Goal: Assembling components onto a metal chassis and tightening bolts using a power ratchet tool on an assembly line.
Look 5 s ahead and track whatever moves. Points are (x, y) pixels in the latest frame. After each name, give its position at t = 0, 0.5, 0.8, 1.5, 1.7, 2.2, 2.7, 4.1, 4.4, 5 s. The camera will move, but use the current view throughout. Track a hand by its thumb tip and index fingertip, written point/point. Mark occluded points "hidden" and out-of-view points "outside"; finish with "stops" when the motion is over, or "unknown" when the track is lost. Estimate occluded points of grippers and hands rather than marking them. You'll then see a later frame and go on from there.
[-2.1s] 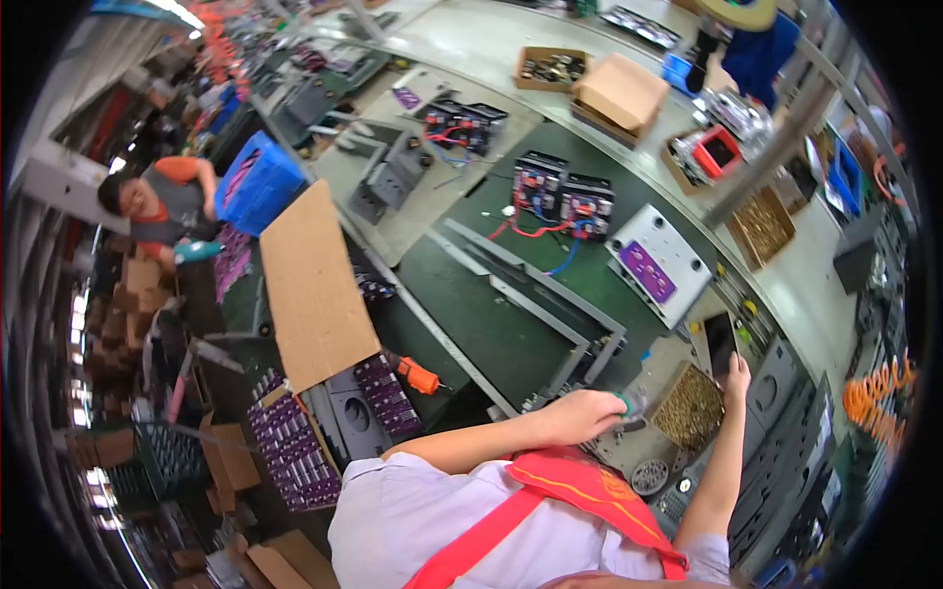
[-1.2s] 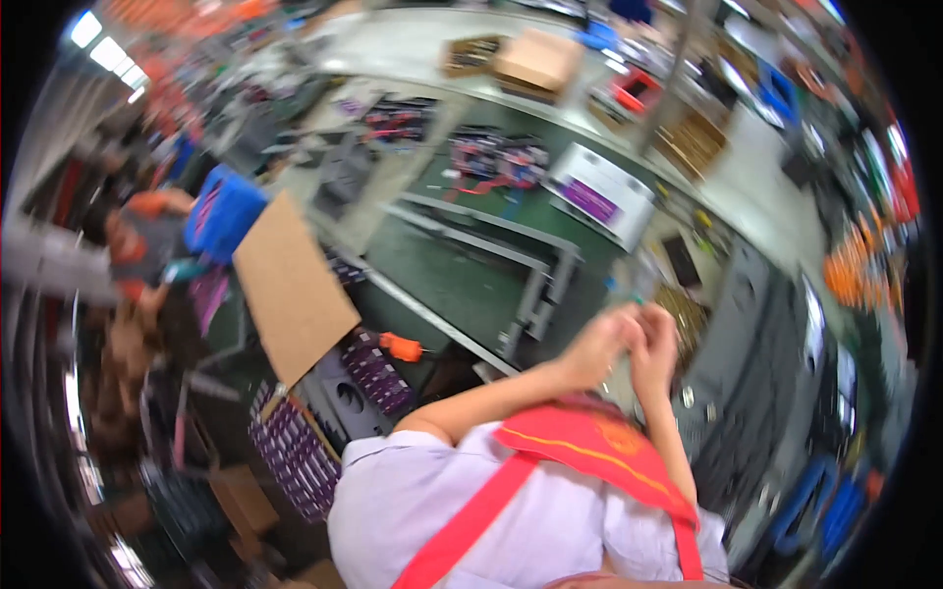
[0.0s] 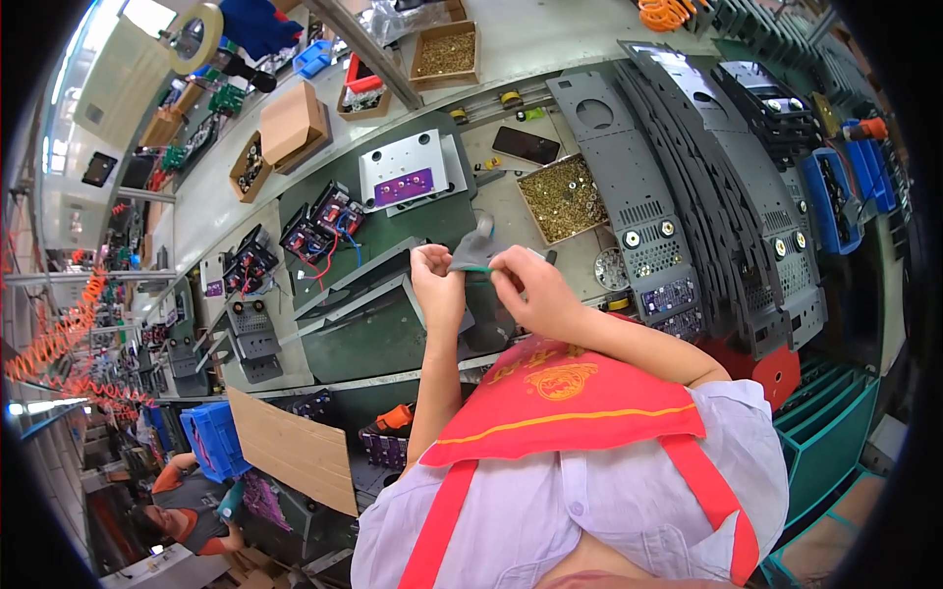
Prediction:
left hand: (459, 252)/(448, 257) (496, 262)/(485, 259) (587, 285)/(585, 283) (634, 306)/(631, 300) (635, 294)/(629, 288) (621, 323)/(608, 319) (584, 335)/(583, 333) (772, 395)/(769, 379) (734, 449)/(717, 434) (593, 553)/(584, 560)
right hand: (501, 280)/(499, 270) (518, 288)/(505, 266) (554, 209)/(517, 190) (598, 134)/(518, 148) (592, 138)/(520, 139) (563, 193)/(530, 179) (616, 330)/(610, 327) (874, 303)/(879, 289) (743, 451)/(731, 447) (575, 543)/(551, 542)

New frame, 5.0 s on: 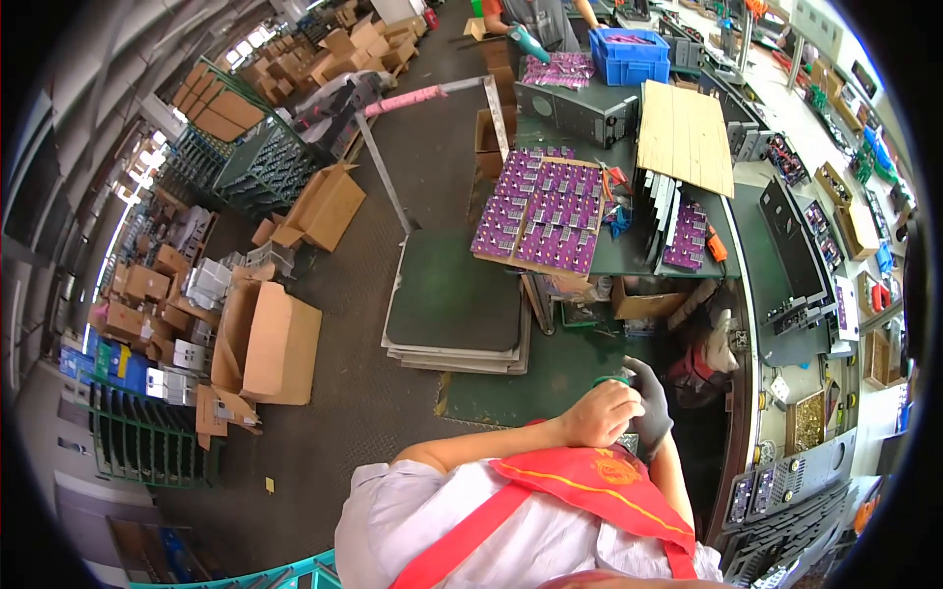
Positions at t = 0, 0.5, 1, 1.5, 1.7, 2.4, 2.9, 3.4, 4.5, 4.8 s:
green pallet board: (781, 272) (781, 272) (781, 272) (781, 272) (781, 272) (781, 272) (781, 272) (781, 272) (781, 272) (765, 217)
left hand: (629, 408)/(640, 396) (656, 370)/(657, 363) (679, 330)/(681, 328) (706, 224)/(712, 235) (692, 203)/(710, 219) (701, 161)/(757, 183) (725, 204)/(761, 236) (700, 237)/(715, 248) (724, 243)/(734, 255) (719, 249)/(729, 261)
right hand: (622, 388)/(625, 361) (652, 349)/(647, 327) (689, 340)/(681, 317) (695, 312)/(684, 288) (691, 302)/(679, 280) (691, 275)/(685, 269) (685, 266)/(671, 270) (749, 379)/(743, 393) (753, 301)/(745, 319) (752, 288)/(744, 309)

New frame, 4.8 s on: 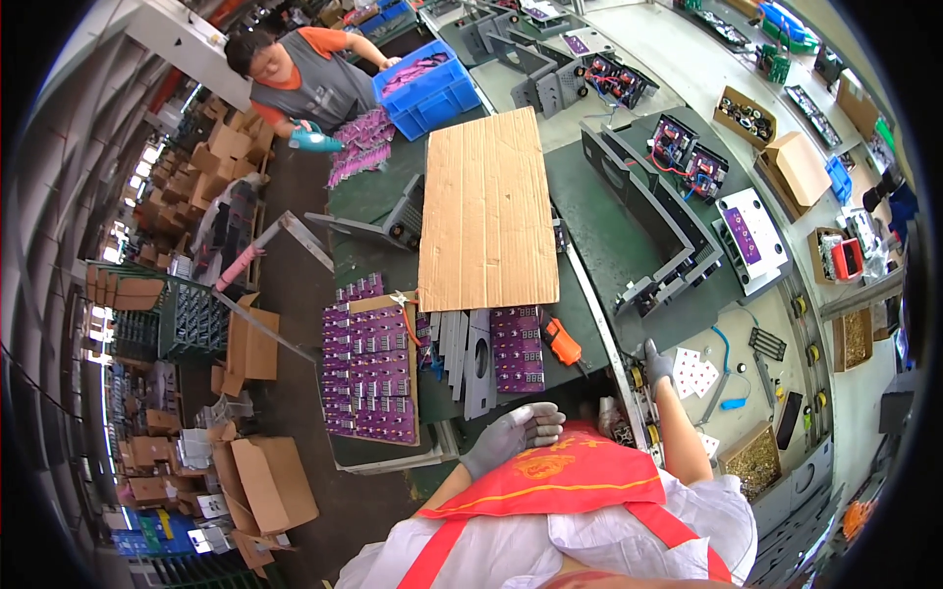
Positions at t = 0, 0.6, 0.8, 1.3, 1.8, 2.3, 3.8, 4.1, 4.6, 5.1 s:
green pallet board: (651, 228) (645, 198) (640, 185) (637, 178) hidden hidden hidden hidden hidden hidden
green pallet board: (361, 438) (361, 438) (361, 438) (361, 438) (361, 438) (361, 438) (366, 410) (345, 428) (289, 462) (246, 414)
left hand: (530, 408)/(554, 408) (552, 403)/(575, 403) (535, 412)/(560, 409) (463, 466)/(508, 462) (381, 565)/(395, 561) (340, 519)/(353, 517) (346, 448)/(352, 452) (317, 454)/(323, 456) (258, 483)/(265, 483) (223, 441)/(230, 433)
right hand: (647, 339)/(646, 357) (627, 295)/(632, 317) (621, 276)/(630, 301) (619, 244)/(621, 251) (578, 406)/(583, 403) (447, 451)/(455, 456) (448, 429)/(467, 433) (429, 452)/(446, 464) (329, 454)/(347, 466) (323, 496)/(343, 486)

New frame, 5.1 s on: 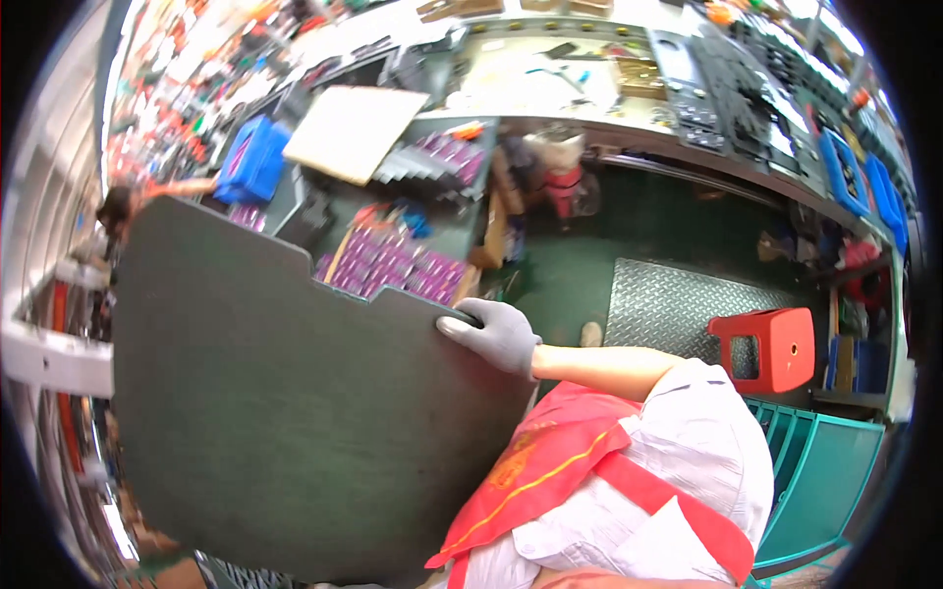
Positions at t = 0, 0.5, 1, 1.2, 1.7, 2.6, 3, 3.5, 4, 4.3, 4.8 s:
green pallet board: (302, 412) (486, 80) (574, 40) (569, 41) (562, 62) (603, 16) stops
gray metal chassis panel: (685, 88) (685, 88) (685, 88) (685, 88) (685, 88) (678, 50) (610, 10) (588, 24) (537, 49) (545, 32) (545, 32)
gray metal chassis panel: hidden hidden hidden hidden hidden hidden (688, 65) (688, 65) (688, 65) (687, 57) (609, 9)
left hand: (336, 560)/(337, 551) (275, 191)/(279, 195) (433, 61)/(439, 78) (447, 65)/(449, 82) (464, 89)/(462, 104) (606, 62)/(599, 50) (591, 7)/(594, 2) (574, 16)/(562, 15) (526, 49)/(516, 49) (548, 44)/(544, 27) outside
right hand: (449, 322)/(459, 321) (641, 119)/(627, 137) (667, 88)/(658, 97) (660, 87)/(655, 98) (646, 116)/(654, 132) (682, 86)/(685, 83) (671, 61)/(672, 70) (612, 60)/(593, 66) (672, 140)/(675, 135) (680, 113)/(683, 106) (671, 56)/(671, 59)

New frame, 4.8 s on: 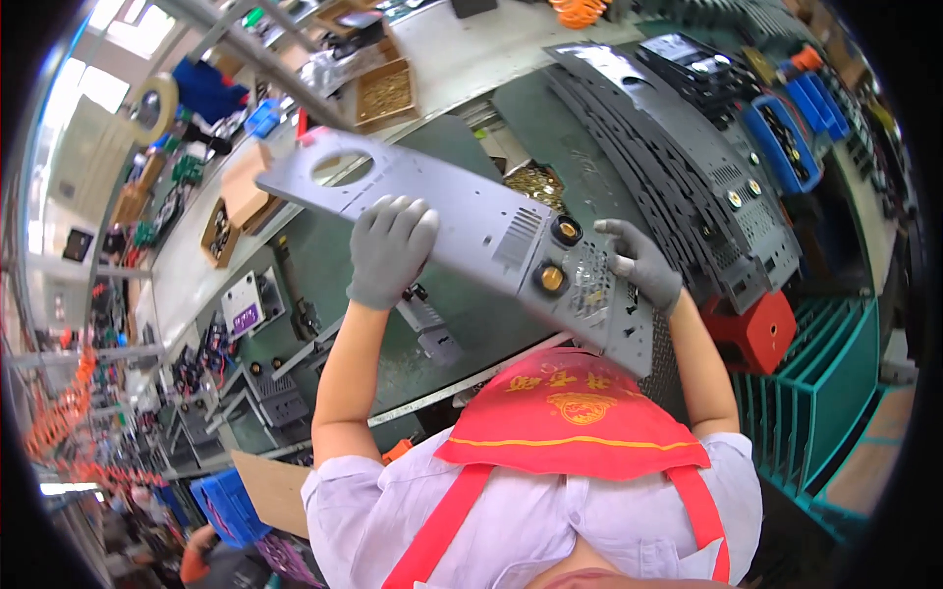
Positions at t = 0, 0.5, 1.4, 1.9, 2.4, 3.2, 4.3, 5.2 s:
gray metal chassis panel: (464, 236) (443, 246) (431, 250) stops
pneumatic ratchet wrench: outside outside outside outside outside outside (454, 12) (814, 273)
left hand: (430, 226)/(432, 213) (426, 251)/(423, 250) (620, 363)/(617, 352) (684, 454)/(686, 436) (691, 492)/(694, 476) (508, 106)/(498, 101) (498, 37)/(503, 64) (795, 296)/(789, 279)
right hand: (603, 275)/(590, 242) (528, 289)/(527, 285) (623, 382)/(621, 380) (618, 503)/(615, 500) (553, 466)/(552, 465) (676, 413)/(672, 412) (736, 373)/(732, 373) (794, 288)/(783, 268)

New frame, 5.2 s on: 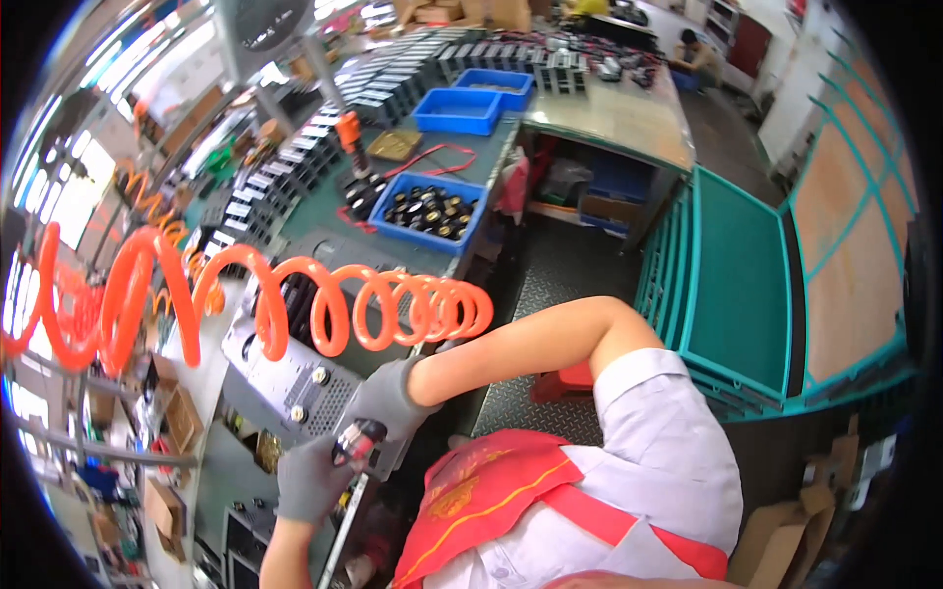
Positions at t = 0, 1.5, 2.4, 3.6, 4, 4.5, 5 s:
gray metal chassis panel: (302, 380) (302, 380) (302, 380) (302, 380) (291, 395) (239, 470) (302, 425)
pneumatic ratchet wrench: (368, 427) (354, 337) (319, 349) (319, 371) (286, 316) (348, 336) (349, 335)
left hand: (361, 463)/(335, 459) (317, 425)/(316, 426) (315, 426)/(313, 426) (317, 424)/(318, 425) (299, 445)/(294, 440) (265, 525)/(259, 523) (314, 459)/(315, 463)
right hand: (390, 437)/(373, 425) (399, 335)/(393, 325) (367, 341)/(360, 335) (364, 362)/(359, 351) (339, 326)/(332, 317) (391, 338)/(385, 326) (390, 336)/(383, 323)

